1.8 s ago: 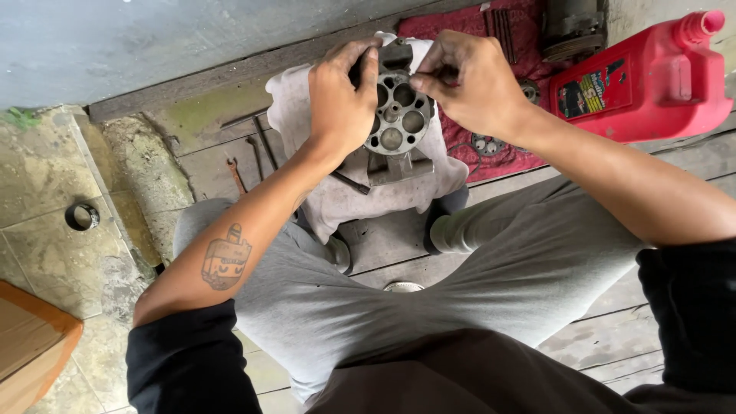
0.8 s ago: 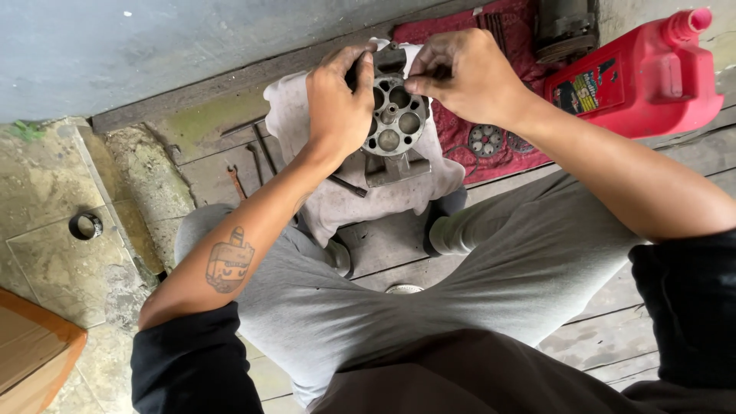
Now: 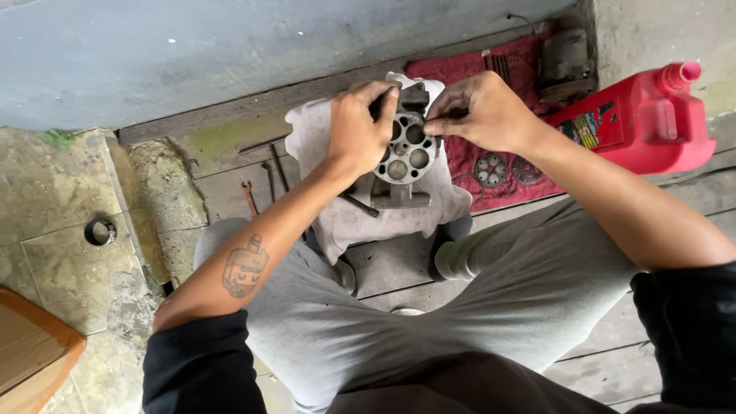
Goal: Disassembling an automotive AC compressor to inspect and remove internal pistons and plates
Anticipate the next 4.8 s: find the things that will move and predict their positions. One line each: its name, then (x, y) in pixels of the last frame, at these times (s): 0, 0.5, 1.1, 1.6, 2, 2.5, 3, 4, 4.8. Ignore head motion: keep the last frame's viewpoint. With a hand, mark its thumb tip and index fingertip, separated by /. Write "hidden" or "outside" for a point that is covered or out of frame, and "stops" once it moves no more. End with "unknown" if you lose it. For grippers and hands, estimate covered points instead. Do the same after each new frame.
left hand: (395, 98)/(396, 85) (394, 88)/(395, 87) (394, 90)/(396, 91) (393, 93)/(394, 96) (391, 91)/(391, 93) (390, 86)/(388, 88) (387, 85)/(388, 89) (383, 89)/(387, 89) (381, 86)/(384, 85)
right hand: (429, 132)/(430, 123) (423, 116)/(426, 106) (423, 120)/(426, 112) (419, 130)/(424, 122) (425, 128)/(427, 122) (425, 129)/(428, 123) (448, 95)/(451, 86) (432, 120)/(424, 114) (423, 122)/(425, 108)

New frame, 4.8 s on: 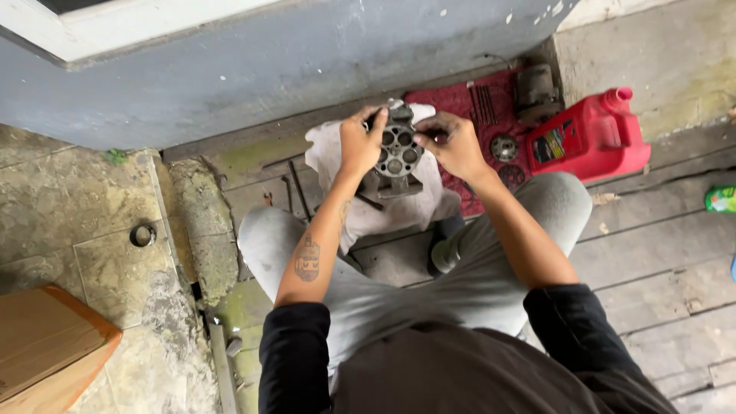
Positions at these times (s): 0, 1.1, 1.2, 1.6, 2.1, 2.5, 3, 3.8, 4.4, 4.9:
right hand: (417, 140)/(419, 129) (414, 147)/(410, 144) (414, 145)/(411, 140) (399, 151)/(397, 145) (403, 150)/(398, 146) (405, 154)/(402, 150) (401, 146)/(398, 136) (401, 151)/(404, 138) (408, 156)/(408, 138) (415, 138)/(426, 128)

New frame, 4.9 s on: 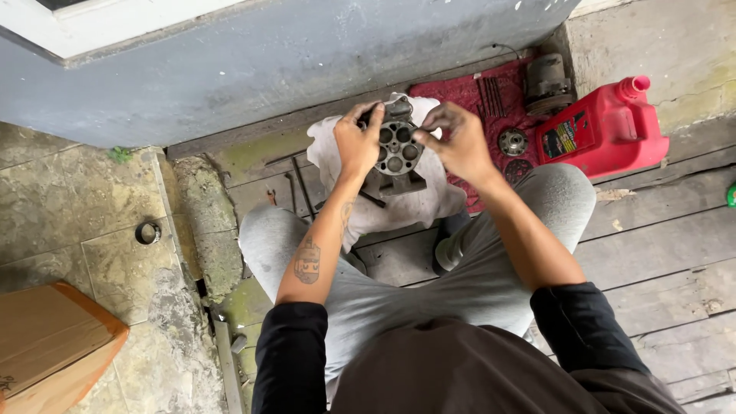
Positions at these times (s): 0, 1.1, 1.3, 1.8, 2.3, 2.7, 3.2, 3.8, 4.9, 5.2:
right hand: (416, 136)/(427, 126) (421, 124)/(422, 119) (418, 123)/(419, 118) (418, 120)/(420, 117) (398, 111)/(400, 100) (406, 111)/(410, 102) (423, 142)/(428, 136) (424, 140)/(420, 136) (416, 130)/(413, 120) (419, 133)/(416, 122)

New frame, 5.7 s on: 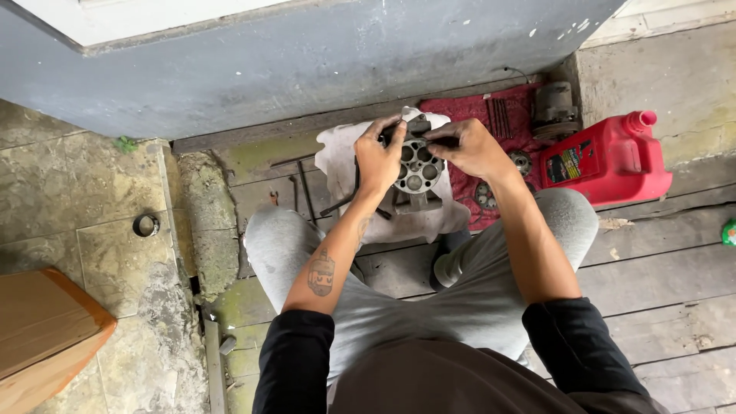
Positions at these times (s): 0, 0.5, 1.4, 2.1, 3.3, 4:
right hand: (433, 152)/(427, 141) (435, 158)/(428, 144) (430, 151)/(425, 138) (427, 180)/(432, 169) (413, 181)/(429, 151) (417, 172)/(425, 166)

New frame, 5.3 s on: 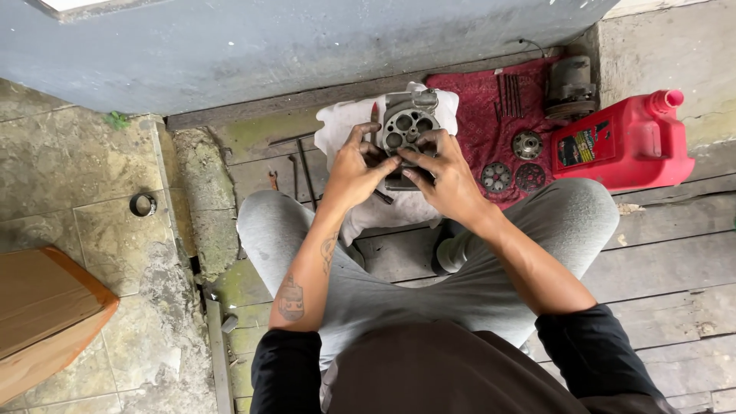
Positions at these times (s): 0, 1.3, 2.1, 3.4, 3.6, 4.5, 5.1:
left hand: (397, 163)/(379, 131) (384, 144)/(383, 145) (390, 147)/(380, 143) (423, 131)/(421, 127) (425, 130)/(425, 125) (414, 135)/(420, 134) (425, 124)/(433, 121)
right hand: (402, 170)/(398, 150) (406, 168)/(425, 149) (407, 171)/(426, 149) (436, 134)/(433, 128) (432, 132)/(431, 126) (469, 127)/(468, 118) (459, 132)/(446, 122)

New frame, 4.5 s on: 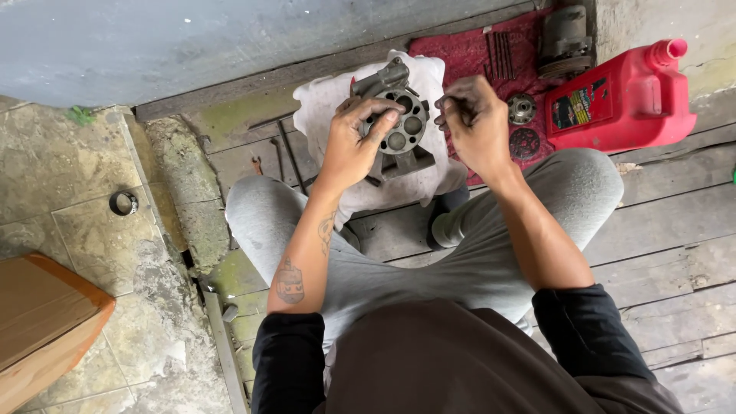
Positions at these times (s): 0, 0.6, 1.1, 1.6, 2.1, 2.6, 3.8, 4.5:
left hand: (394, 115)/(400, 113) (405, 103)/(413, 98) (415, 122)/(410, 97) (410, 129)/(401, 104) (411, 122)/(402, 101) (415, 126)/(405, 103) (402, 111)/(360, 62) (414, 112)/(387, 57)
right hand: (453, 101)/(452, 92) (443, 107)/(428, 98) (439, 108)/(427, 96) (451, 102)/(441, 89) (447, 107)/(440, 103) (431, 113)/(438, 100) (429, 97)/(431, 104) (429, 90)/(424, 93)

